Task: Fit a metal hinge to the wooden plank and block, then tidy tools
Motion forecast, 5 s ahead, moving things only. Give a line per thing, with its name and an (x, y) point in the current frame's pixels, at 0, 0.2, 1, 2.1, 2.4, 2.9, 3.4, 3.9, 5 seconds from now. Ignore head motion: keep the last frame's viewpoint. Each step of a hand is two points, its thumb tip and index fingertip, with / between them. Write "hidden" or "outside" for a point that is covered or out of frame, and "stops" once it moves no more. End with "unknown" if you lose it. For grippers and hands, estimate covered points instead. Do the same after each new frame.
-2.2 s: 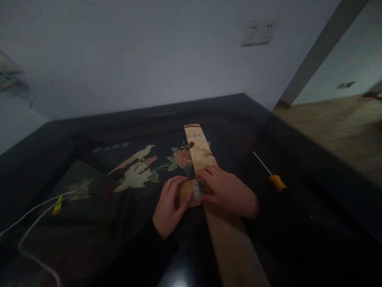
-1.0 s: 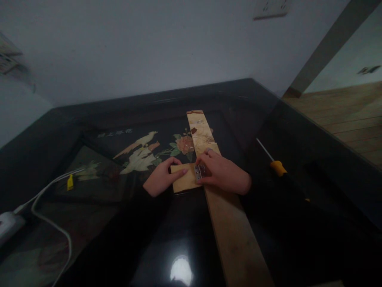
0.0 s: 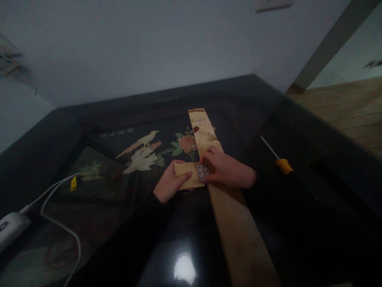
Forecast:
small wooden block: (189, 175) (188, 175) (189, 175) (189, 175) (188, 176) (133, 182) (113, 179) stops
left hand: (194, 173)/(185, 166) (194, 172)/(185, 165) (193, 172)/(185, 159) (194, 173)/(186, 160) (194, 174)/(185, 159) (133, 179)/(120, 164) (119, 176)/(110, 169) (205, 165)/(198, 177) (211, 170)/(208, 177)
right hand: (202, 180)/(201, 165) (202, 181)/(202, 165) (202, 181)/(201, 166) (202, 181)/(201, 166) (202, 181)/(201, 167) (201, 182)/(201, 169) (201, 182)/(201, 168) (202, 182)/(202, 167) (215, 163)/(222, 158)

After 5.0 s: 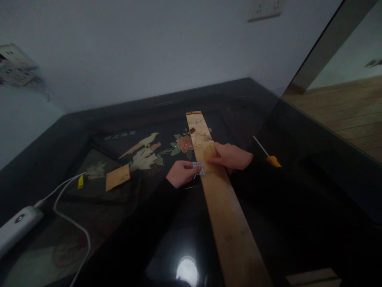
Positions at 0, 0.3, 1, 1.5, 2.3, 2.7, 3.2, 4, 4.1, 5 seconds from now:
long wooden plank: (219, 193) (217, 192) (215, 192) (213, 193) (213, 194) (214, 194) (213, 195) (213, 195) (213, 195) (209, 188)
metal hinge: (199, 168) (198, 168) (196, 168) (195, 167) (194, 166) (194, 166) (194, 166) (192, 165) (193, 165) (201, 197)
left hand: (204, 167)/(201, 173) (203, 167)/(199, 174) (201, 167)/(197, 173) (199, 165)/(196, 172) (200, 165)/(194, 171) (200, 165)/(196, 170) (199, 164)/(194, 170) (197, 163)/(193, 169) (197, 163)/(193, 168) (205, 195)/(204, 203)
right hand: (207, 160)/(215, 156) (207, 161)/(214, 157) (206, 161)/(214, 160) (205, 161)/(214, 161) (204, 161)/(213, 160) (202, 168)/(209, 157) (193, 178)/(193, 148) (193, 181)/(193, 151) (192, 182)/(192, 151) (223, 189)/(217, 181)

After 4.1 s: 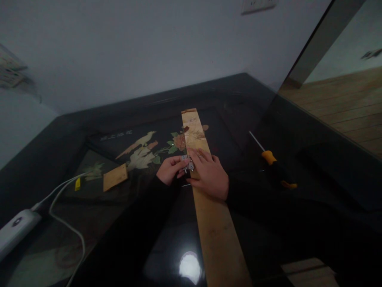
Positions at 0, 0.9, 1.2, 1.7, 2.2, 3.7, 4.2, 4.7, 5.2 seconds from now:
long wooden plank: (209, 191) (204, 184) stops
metal hinge: (188, 163) (196, 194) (205, 201) stops
bunch of small screws: hidden hidden hidden hidden hidden hidden hidden (212, 185) (219, 183)
left hand: (192, 160)/(188, 166) (200, 192)/(200, 200) (210, 203)/(208, 208) (209, 203)/(204, 212) stops
right hand: (188, 179)/(187, 149) (218, 185)/(212, 177) (208, 198)/(203, 189) (208, 200)/(201, 193) (208, 198)/(201, 191) (206, 216)/(216, 208) (207, 208)/(211, 205) (212, 183)/(209, 188) (207, 189)/(207, 192)

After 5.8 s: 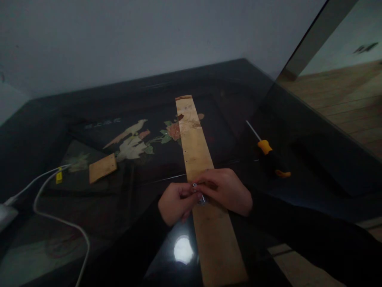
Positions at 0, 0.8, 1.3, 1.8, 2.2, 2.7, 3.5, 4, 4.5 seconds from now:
metal hinge: (199, 193) (200, 191) (196, 189) (197, 189) (198, 189) (197, 186) (148, 189) (114, 211) (116, 212)
left hand: (206, 194)/(200, 201) (205, 190)/(200, 199) (203, 187)/(196, 197) (203, 186)/(196, 196) (202, 186)/(196, 197) (203, 187)/(195, 196) (152, 189)/(149, 192) (109, 210)/(107, 211) (95, 205)/(96, 198)
right hand: (195, 188)/(193, 186) (211, 161)/(209, 170) (199, 201)/(203, 193) (198, 200)/(197, 197) (197, 199)/(196, 195) (197, 197)/(197, 196) (200, 175)/(202, 178) (132, 186)/(130, 187) unknown

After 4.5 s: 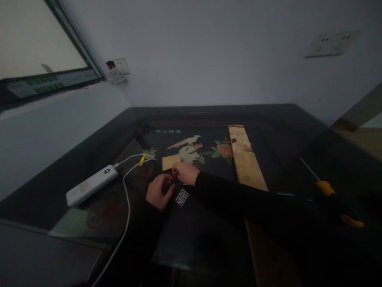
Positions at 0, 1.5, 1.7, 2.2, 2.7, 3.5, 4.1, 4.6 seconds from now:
long wooden plank: (252, 185) (252, 185) (252, 185) (231, 181) (210, 169) (207, 167) (212, 167) (212, 167)
yellow and black screwdriver: (325, 188) (325, 188) (325, 188) (325, 188) (325, 188) (325, 188) (325, 186) (305, 198)
left hand: (173, 185)/(173, 180) (221, 205)/(227, 193) (253, 209)/(251, 187) (234, 195)/(227, 174) (209, 182)/(203, 167) (207, 181)/(202, 165) (228, 204)/(230, 185) (290, 236)/(287, 215)

